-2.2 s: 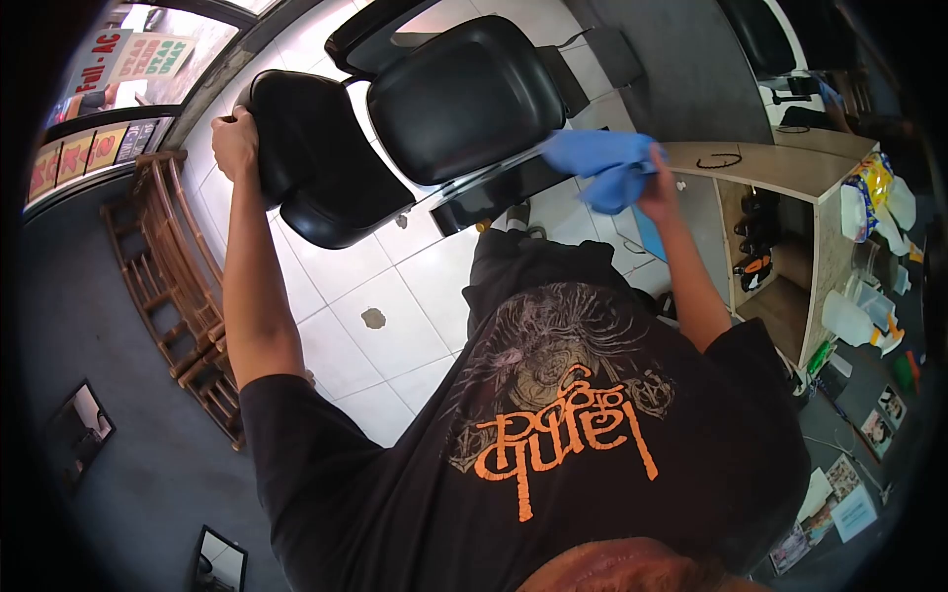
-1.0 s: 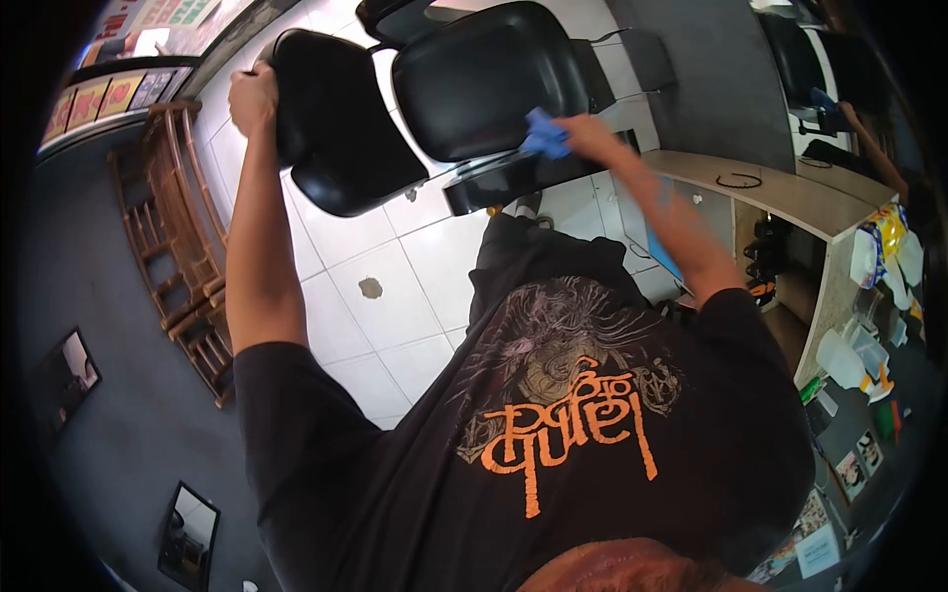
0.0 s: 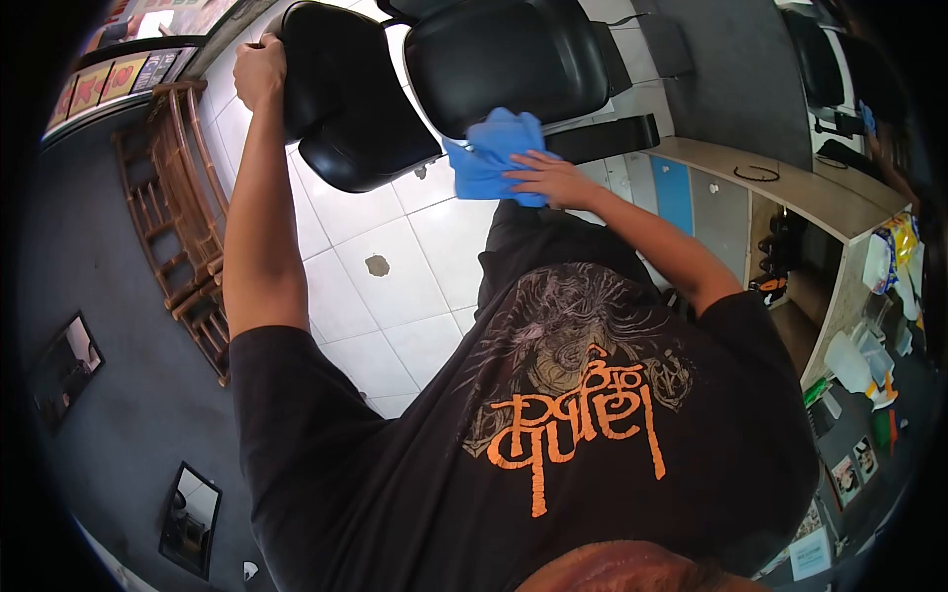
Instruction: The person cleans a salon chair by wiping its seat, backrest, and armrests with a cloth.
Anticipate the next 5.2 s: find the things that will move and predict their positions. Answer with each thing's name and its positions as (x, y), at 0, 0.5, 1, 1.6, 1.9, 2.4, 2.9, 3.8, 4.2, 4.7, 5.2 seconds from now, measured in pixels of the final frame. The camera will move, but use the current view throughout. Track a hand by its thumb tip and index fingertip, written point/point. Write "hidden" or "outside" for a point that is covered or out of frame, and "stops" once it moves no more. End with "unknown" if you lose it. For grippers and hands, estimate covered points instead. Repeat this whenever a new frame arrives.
blue cleaning cloth: (495, 155) (688, 149) (645, 151) (654, 142) (655, 118) (568, 135) (582, 195) (533, 191) (673, 135) (663, 150) (581, 173)
right hand: (544, 194)/(518, 190) (685, 139)/(685, 145) (654, 103)/(654, 118) (663, 108)/(664, 125) (641, 110)/(650, 108) (531, 176)/(517, 151) (633, 169)/(604, 170) (586, 161)/(561, 149) (699, 131)/(680, 114) (663, 143)/(651, 145) (586, 163)/(567, 169)

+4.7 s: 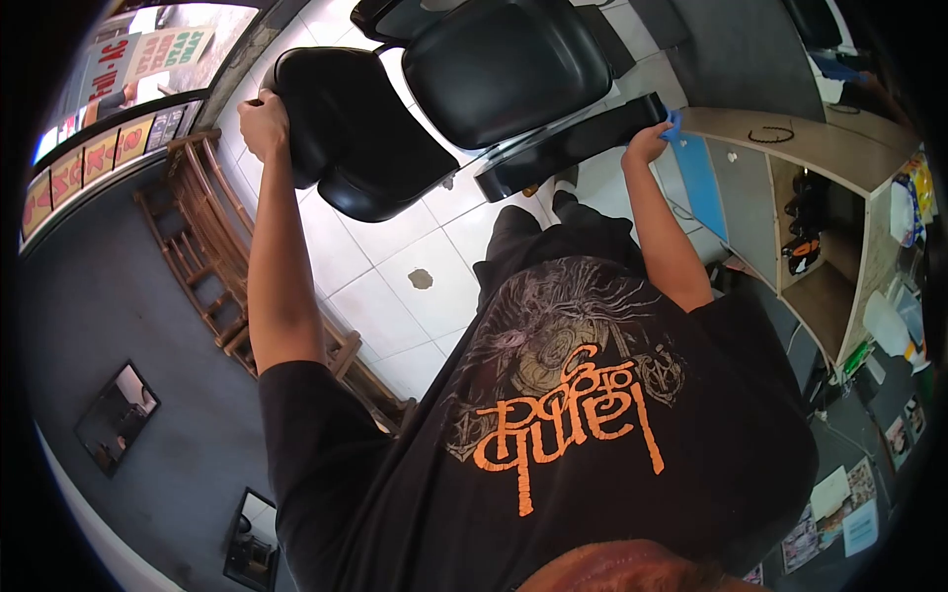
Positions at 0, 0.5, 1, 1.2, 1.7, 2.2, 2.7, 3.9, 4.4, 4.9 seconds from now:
blue cleaning cloth: (673, 127) (596, 164) (495, 220) (548, 216) (537, 183) (503, 202) (498, 233) (527, 171) (452, 226) (453, 184)
left hand: (264, 91)/(258, 106) (272, 85)/(248, 93) (295, 84)/(280, 81) (300, 82)/(289, 80) stops
right hand: (670, 120)/(660, 123) (599, 154)/(583, 162) (536, 210)/(518, 208) (586, 219)/(565, 206) (523, 186)/(507, 187) (526, 195)/(503, 196) (510, 214)/(498, 221) (486, 199)/(504, 177) (469, 211)/(458, 215) (465, 151)/(453, 158)

